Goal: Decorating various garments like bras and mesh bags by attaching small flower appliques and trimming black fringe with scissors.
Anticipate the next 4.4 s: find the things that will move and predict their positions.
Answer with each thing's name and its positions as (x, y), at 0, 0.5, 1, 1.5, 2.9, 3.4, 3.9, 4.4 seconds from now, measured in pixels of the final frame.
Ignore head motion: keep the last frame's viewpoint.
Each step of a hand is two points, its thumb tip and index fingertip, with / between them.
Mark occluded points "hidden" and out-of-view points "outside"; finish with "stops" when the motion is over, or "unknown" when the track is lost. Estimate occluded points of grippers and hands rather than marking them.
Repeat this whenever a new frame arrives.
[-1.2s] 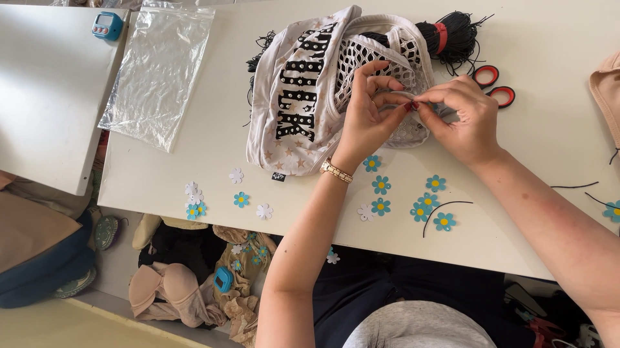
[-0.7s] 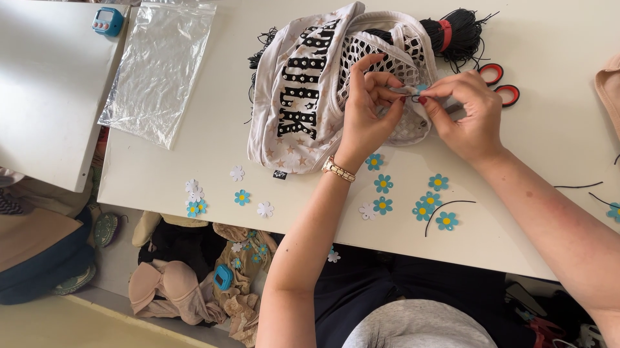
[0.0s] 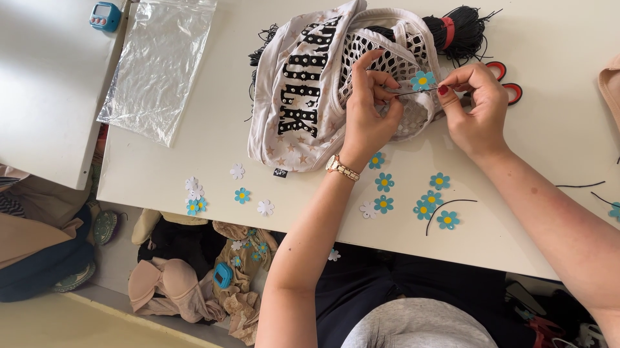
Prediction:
white mesh garment with black lettering: (339, 87) (338, 87) (345, 85) (349, 83) outside outside stops
blue flower applique with black cord: (422, 82) (422, 88) (440, 97) (434, 132) hidden outside hidden hidden
left hand: (393, 102)/(383, 58) (395, 102)/(386, 57) (359, 70)/(335, 53) (324, 30)/(323, 46) (548, 152)/(572, 117) (477, 168)/(481, 153) (379, 149)/(383, 138) (373, 162)/(367, 152)
right hand: (441, 84)/(445, 88) (442, 86)/(446, 91) (492, 61)/(494, 49) (476, 69)/(489, 47) outside (577, 127)/(592, 80) (427, 161)/(420, 143) (390, 140)/(380, 136)

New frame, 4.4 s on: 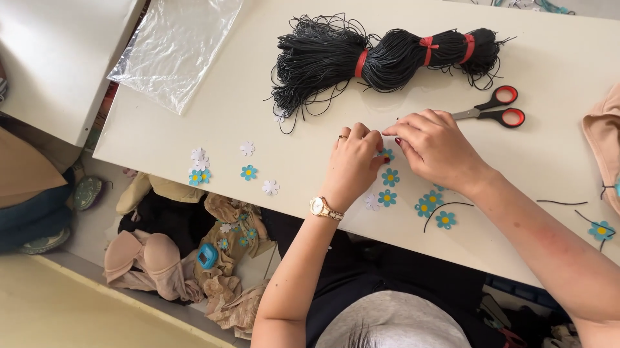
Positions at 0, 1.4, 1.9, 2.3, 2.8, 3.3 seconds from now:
blue flower applique: (386, 155) (396, 139) (396, 128) (392, 132) (399, 137) (412, 148)
left hand: (380, 161)/(376, 151) (384, 152)/(381, 128) (381, 142)/(377, 123) (380, 137)/(374, 122) (390, 140)/(387, 133) (398, 148)/(398, 141)
right hand: (400, 141)/(391, 136) (399, 135)/(396, 122) (401, 131)/(399, 116) (400, 134)/(398, 119) (452, 188)/(446, 173) (453, 211)/(450, 212)

